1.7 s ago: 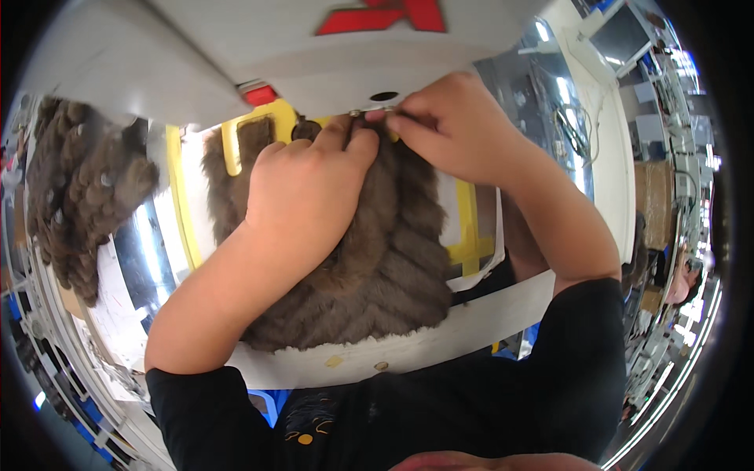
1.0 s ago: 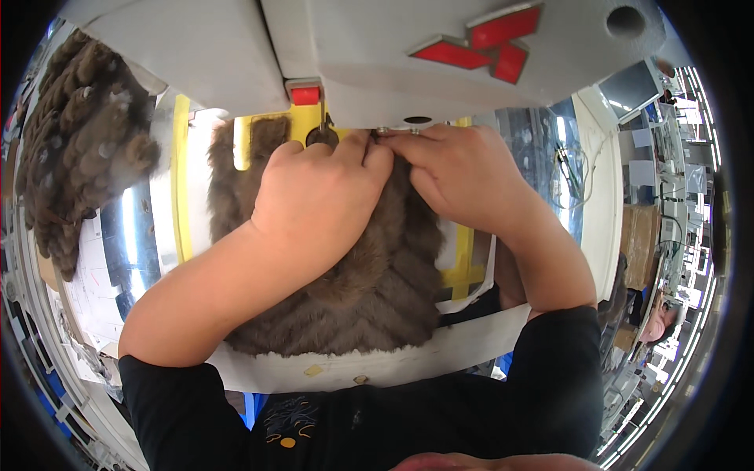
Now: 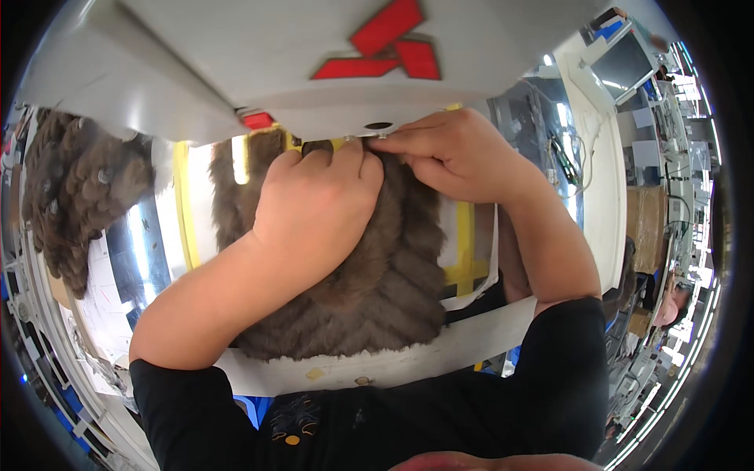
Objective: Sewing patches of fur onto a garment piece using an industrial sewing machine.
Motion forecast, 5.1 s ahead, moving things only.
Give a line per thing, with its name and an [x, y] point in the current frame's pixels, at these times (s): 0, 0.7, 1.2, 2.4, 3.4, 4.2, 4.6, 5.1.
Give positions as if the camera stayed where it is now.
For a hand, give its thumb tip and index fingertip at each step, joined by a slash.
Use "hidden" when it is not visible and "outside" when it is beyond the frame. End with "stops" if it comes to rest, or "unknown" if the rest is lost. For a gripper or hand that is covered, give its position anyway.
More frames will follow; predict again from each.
brown fur panel with handle: [348, 265] [367, 296] [379, 287] [348, 257] [348, 258] [350, 262] [337, 259] [325, 274]
left hand: [346, 189]/[351, 174] [354, 226]/[373, 179] [357, 218]/[373, 168] [326, 194]/[342, 156] [316, 211]/[332, 182] [322, 225]/[344, 192] [303, 229]/[337, 190] [299, 305]/[281, 272]
right hand: [415, 153]/[381, 144] [418, 140]/[388, 134] [425, 126]/[405, 119] [414, 152]/[386, 137] [394, 182]/[368, 170] [397, 194]/[387, 187] [391, 188]/[373, 183] [375, 261]/[360, 246]

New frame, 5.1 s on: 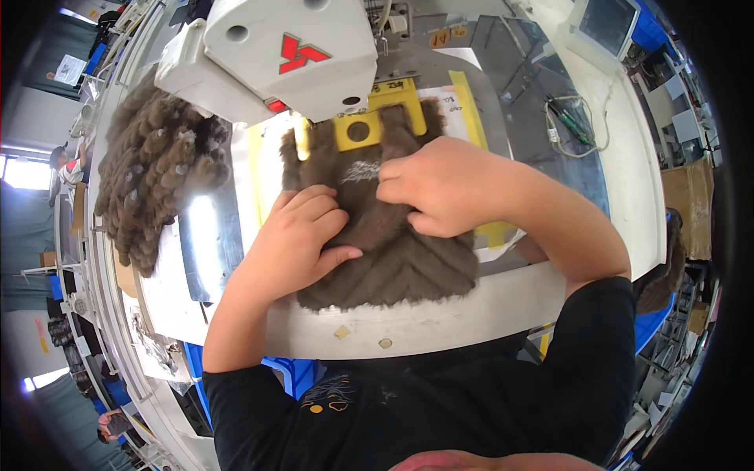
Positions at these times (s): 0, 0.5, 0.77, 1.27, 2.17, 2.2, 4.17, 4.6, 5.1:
brown fur panel with handle: [377, 224] [384, 231] [391, 246] [401, 249] [678, 356] [680, 351] hidden hidden hidden
brown fur panel with black straps: hidden hidden hidden hidden hidden hidden [249, 383] [281, 357] [280, 359]
left hand: [355, 254]/[341, 223] [364, 254]/[358, 238] [354, 297]/[357, 294] [361, 312]/[369, 297] [344, 263]/[341, 238] [344, 262]/[342, 237] [180, 288]/[177, 285] [250, 344]/[245, 342] [270, 334]/[267, 344]
right hand: [418, 210]/[406, 200] [429, 234]/[417, 217] [461, 215]/[473, 168] [452, 241]/[450, 214] unknown

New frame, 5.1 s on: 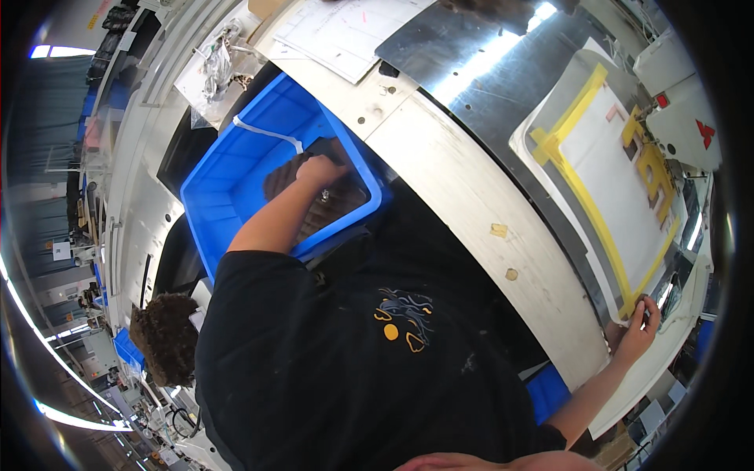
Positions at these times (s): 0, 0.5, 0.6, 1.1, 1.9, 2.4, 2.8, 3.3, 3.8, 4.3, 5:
brown fur panel with black straps: [318, 194] [270, 172] [252, 162] [524, 19] [581, 305] [541, 272] [542, 269] [570, 235] [575, 237] [561, 250] [574, 257]
left hand: [345, 168]/[327, 172] [256, 154]/[262, 152] [224, 138]/[232, 131] [535, 18]/outside [604, 300]/[643, 256] [576, 201]/[581, 203] [606, 127]/[591, 124] [606, 89]/[603, 83] [596, 117]/[583, 94] [581, 172]/[592, 153] [599, 181]/[609, 170]
right hand: [642, 306]/[645, 301] [642, 304]/[645, 298] [645, 301]/[646, 295] [588, 280]/[663, 232] [630, 378]/[655, 360] [609, 271]/[614, 246] [639, 228]/[636, 233] [658, 205]/[656, 221] [653, 237]/[649, 236] [621, 266]/[631, 258] [634, 277]/[639, 268]

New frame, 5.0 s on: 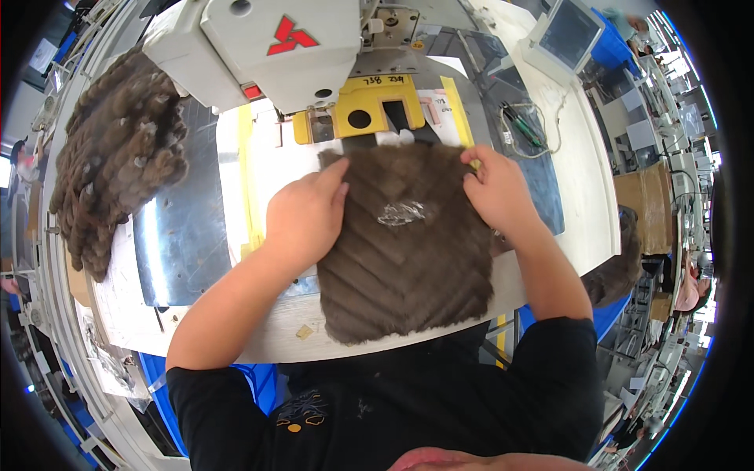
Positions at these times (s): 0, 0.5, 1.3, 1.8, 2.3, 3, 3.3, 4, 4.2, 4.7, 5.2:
brown fur panel with black straps: [405, 239] [382, 228] [373, 229] [370, 213] [376, 204] [372, 214] [376, 208] [380, 205] [379, 206] [376, 208] [373, 202]
left hand: [338, 185]/[339, 162] [305, 178]/[301, 157] [286, 190]/[283, 162] [278, 166]/[279, 136] [279, 157]/[279, 133] [277, 172]/[279, 156] [290, 165]/[284, 151] [298, 162]/[294, 148] [296, 162]/[290, 138] [282, 165]/[284, 142] [300, 155]/[291, 130]
right hand: [471, 177]/[468, 162] [435, 166]/[437, 146] [434, 169]/[432, 152] [433, 148]/[427, 127] [432, 139]/[428, 117] [429, 148]/[422, 122] [439, 141]/[429, 118] [452, 138]/[442, 115] [450, 140]/[442, 116] [437, 137]/[428, 114] [444, 136]/[435, 110]

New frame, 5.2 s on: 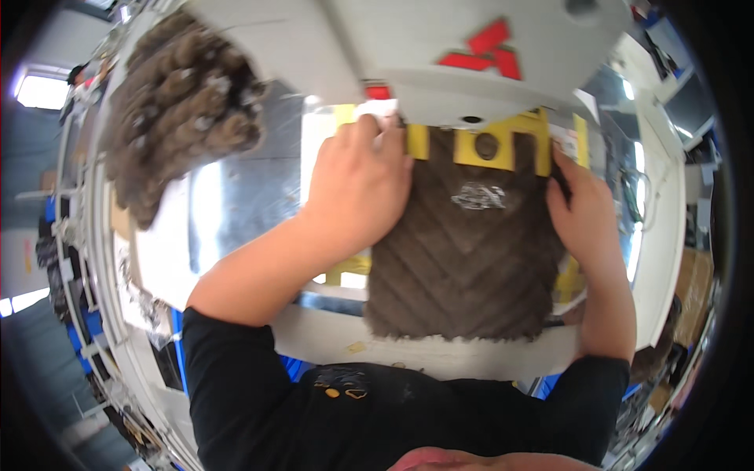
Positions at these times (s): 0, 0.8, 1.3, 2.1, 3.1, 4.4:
brown fur panel with black straps: [468, 235] [477, 252] stops
brown fur strip: hidden [166, 67] [128, 6] [422, 173] [445, 299] [478, 352]
left hand: [402, 161]/[397, 127] [154, 83]/[155, 69] [129, 19]/[115, 16] [152, 107]/[243, 34] [387, 396]/[394, 285] [476, 301]/[490, 292]
right hand: [559, 183]/[557, 149] [550, 173]/[551, 151] [546, 170]/[546, 147] [536, 258]/[543, 220] [510, 317]/[529, 288] [481, 321]/[496, 264]

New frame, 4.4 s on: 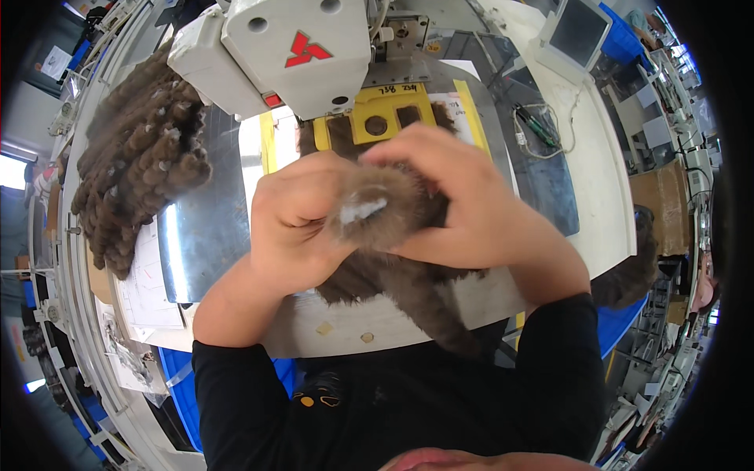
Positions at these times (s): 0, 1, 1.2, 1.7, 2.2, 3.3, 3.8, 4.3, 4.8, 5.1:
brown fur strip: [401, 259] [366, 236] [364, 238] [361, 231] [358, 231] [379, 221] [375, 219] [370, 218] [380, 217] [382, 219]
left hand: [385, 220]/[383, 198] [344, 199]/[370, 164] [328, 185]/[356, 148] [326, 170]/[347, 136] [332, 159]/[343, 135] [340, 165]/[346, 142] [337, 165]/[343, 145] [337, 164]/[339, 150] [341, 179]/[354, 149] [350, 200]/[363, 165]
right hand: [391, 230]/[380, 178] [357, 126]/[366, 123] [353, 130]/[360, 118] [357, 122]/[365, 113] [360, 119]/[363, 113] [384, 144]/[364, 138] [382, 142]/[363, 135] [381, 140]/[363, 135] [383, 136]/[368, 136] [385, 136]/[371, 133]

